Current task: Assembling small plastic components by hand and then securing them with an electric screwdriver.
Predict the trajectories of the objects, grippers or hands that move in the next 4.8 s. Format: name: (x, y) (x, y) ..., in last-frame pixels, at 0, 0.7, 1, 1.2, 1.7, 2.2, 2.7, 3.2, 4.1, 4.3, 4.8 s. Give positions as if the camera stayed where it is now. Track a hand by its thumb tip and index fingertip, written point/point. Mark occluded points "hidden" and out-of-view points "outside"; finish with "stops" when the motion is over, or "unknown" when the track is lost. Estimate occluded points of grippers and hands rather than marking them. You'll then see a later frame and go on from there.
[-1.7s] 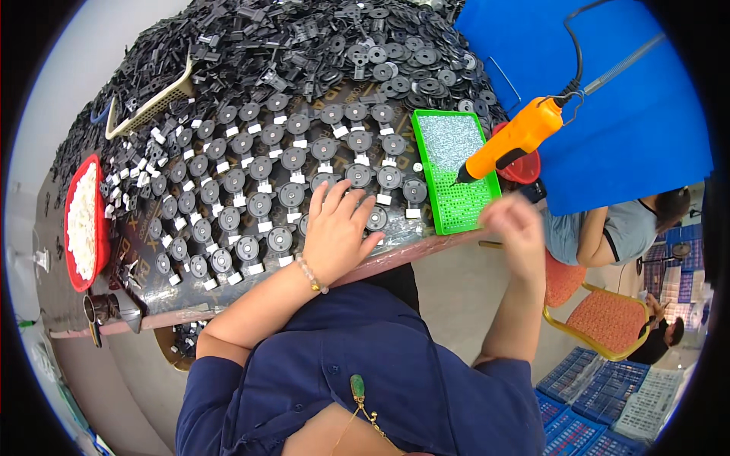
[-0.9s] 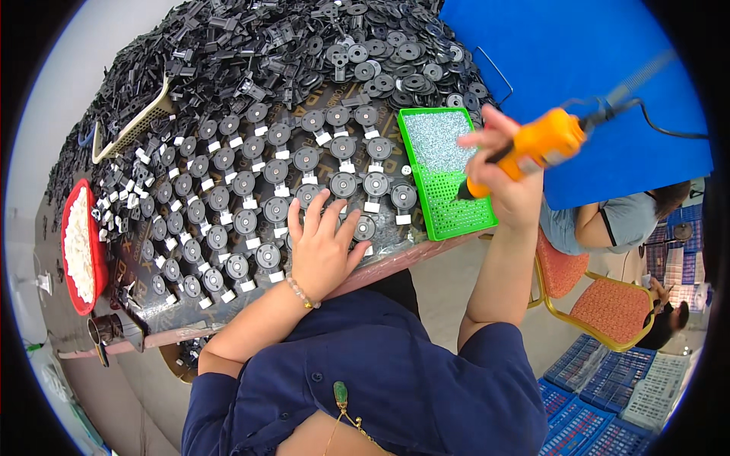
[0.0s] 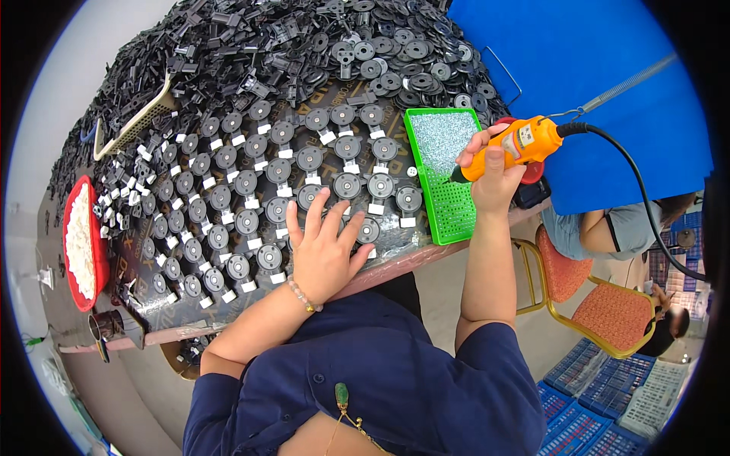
orange electric screwdriver: (511, 148) (500, 192) (451, 202) (449, 203) (435, 213) (512, 156) (504, 158) (460, 212) (493, 198) (500, 157) (500, 164)
right hand: (495, 146)/(494, 126) (501, 215)/(468, 156) (431, 236)/(407, 178) (423, 236)/(404, 178) (392, 249)/(386, 193) (508, 173)/(490, 136) (495, 167)/(484, 137) (456, 252)/(417, 187) (492, 235)/(453, 166) (489, 171)/(481, 133) (488, 172)/(483, 139)

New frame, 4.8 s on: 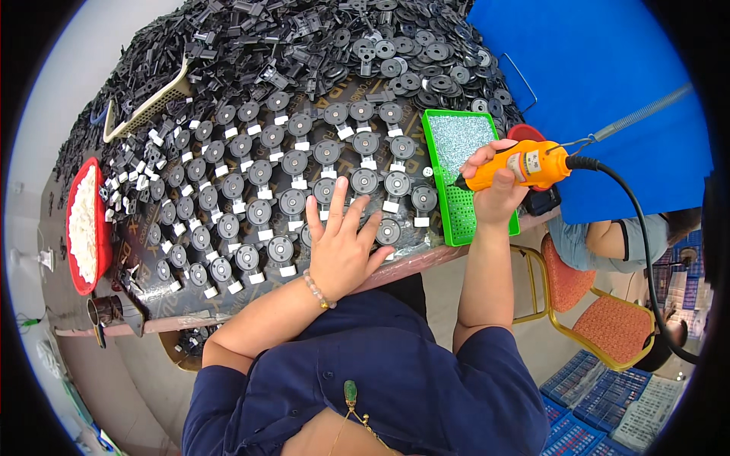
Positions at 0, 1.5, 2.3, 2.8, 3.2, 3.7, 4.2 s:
orange electric screwdriver: (516, 168) (529, 198) (517, 156) (516, 204) (440, 206) (428, 210) (469, 189)
black disc assembly with white tab: hidden hidden (345, 218) (357, 227) (362, 231) stops
left hand: (388, 249)/(377, 219) (387, 252)/(378, 220) (347, 241)/(337, 206) (359, 247)/(351, 220) (363, 247)/(355, 221) stops
right hand: (505, 175)/(500, 143) (525, 225)/(492, 162) (509, 164)/(498, 132) (523, 234)/(485, 162) (428, 247)/(397, 180) (402, 248)/(384, 186) (453, 219)/(413, 170)

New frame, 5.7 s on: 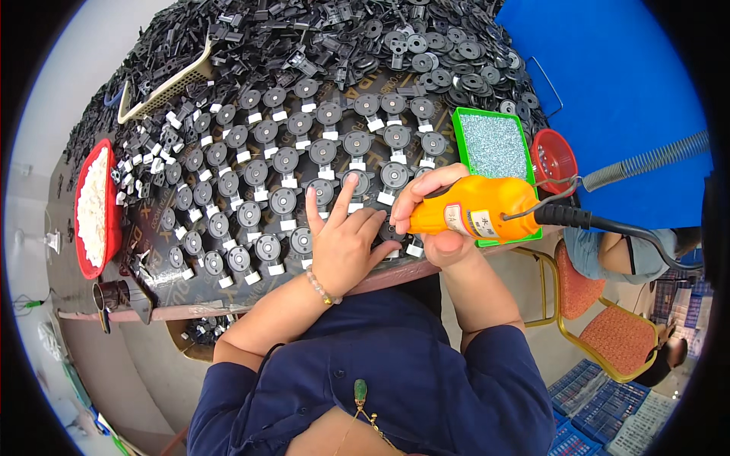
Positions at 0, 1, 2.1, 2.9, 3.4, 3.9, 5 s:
orange electric screwdriver: (470, 210) (545, 158) (480, 225) (566, 258) (574, 261) (569, 219) (562, 191)
black disc assembly with white tab: (419, 241) (419, 241) hidden (424, 234) (385, 293) hidden hidden
black disc assembly with white tab: hidden hidden hidden (339, 228) (339, 228) (339, 228) (377, 234)
left hand: (392, 245)/(381, 218) (398, 241)/(381, 215) (393, 242)/(385, 216) (424, 255)/(425, 208) (389, 297)/(406, 261) (210, 337)/(204, 323) (374, 250)/(380, 226)
right hand: (451, 250)/(420, 186) (536, 165)/(525, 136) (462, 265)/(432, 201) (578, 309)/(550, 220) (589, 304)/(572, 220) (591, 252)/(566, 182) (560, 201)/(547, 165)

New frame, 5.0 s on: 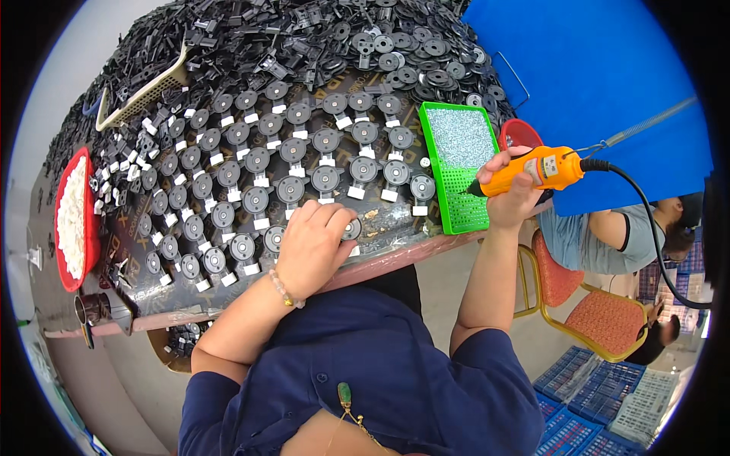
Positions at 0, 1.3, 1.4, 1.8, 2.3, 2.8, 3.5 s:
orange electric screwdriver: (530, 172) (457, 192) (449, 195) (446, 192) (436, 204) (424, 199) (519, 169)
black disc assembly with white tab: (349, 228) hidden hidden hidden (354, 225) (354, 226) (366, 229)

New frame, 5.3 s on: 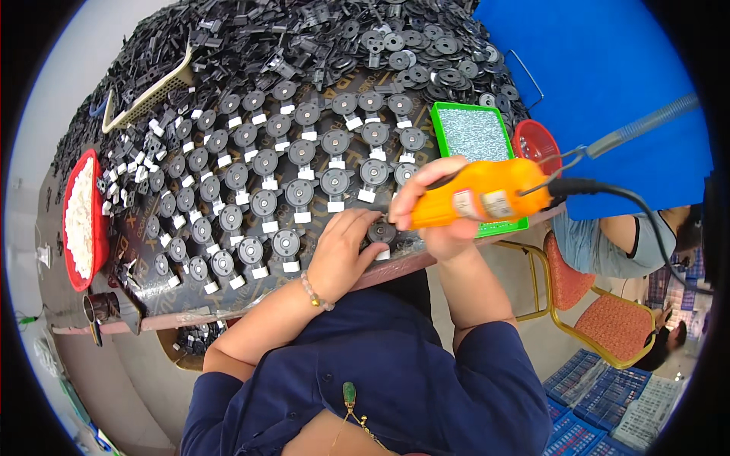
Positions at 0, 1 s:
orange electric screwdriver: (477, 195) (539, 186)
right hand: (476, 239)/(429, 178) (532, 198)/(516, 158)

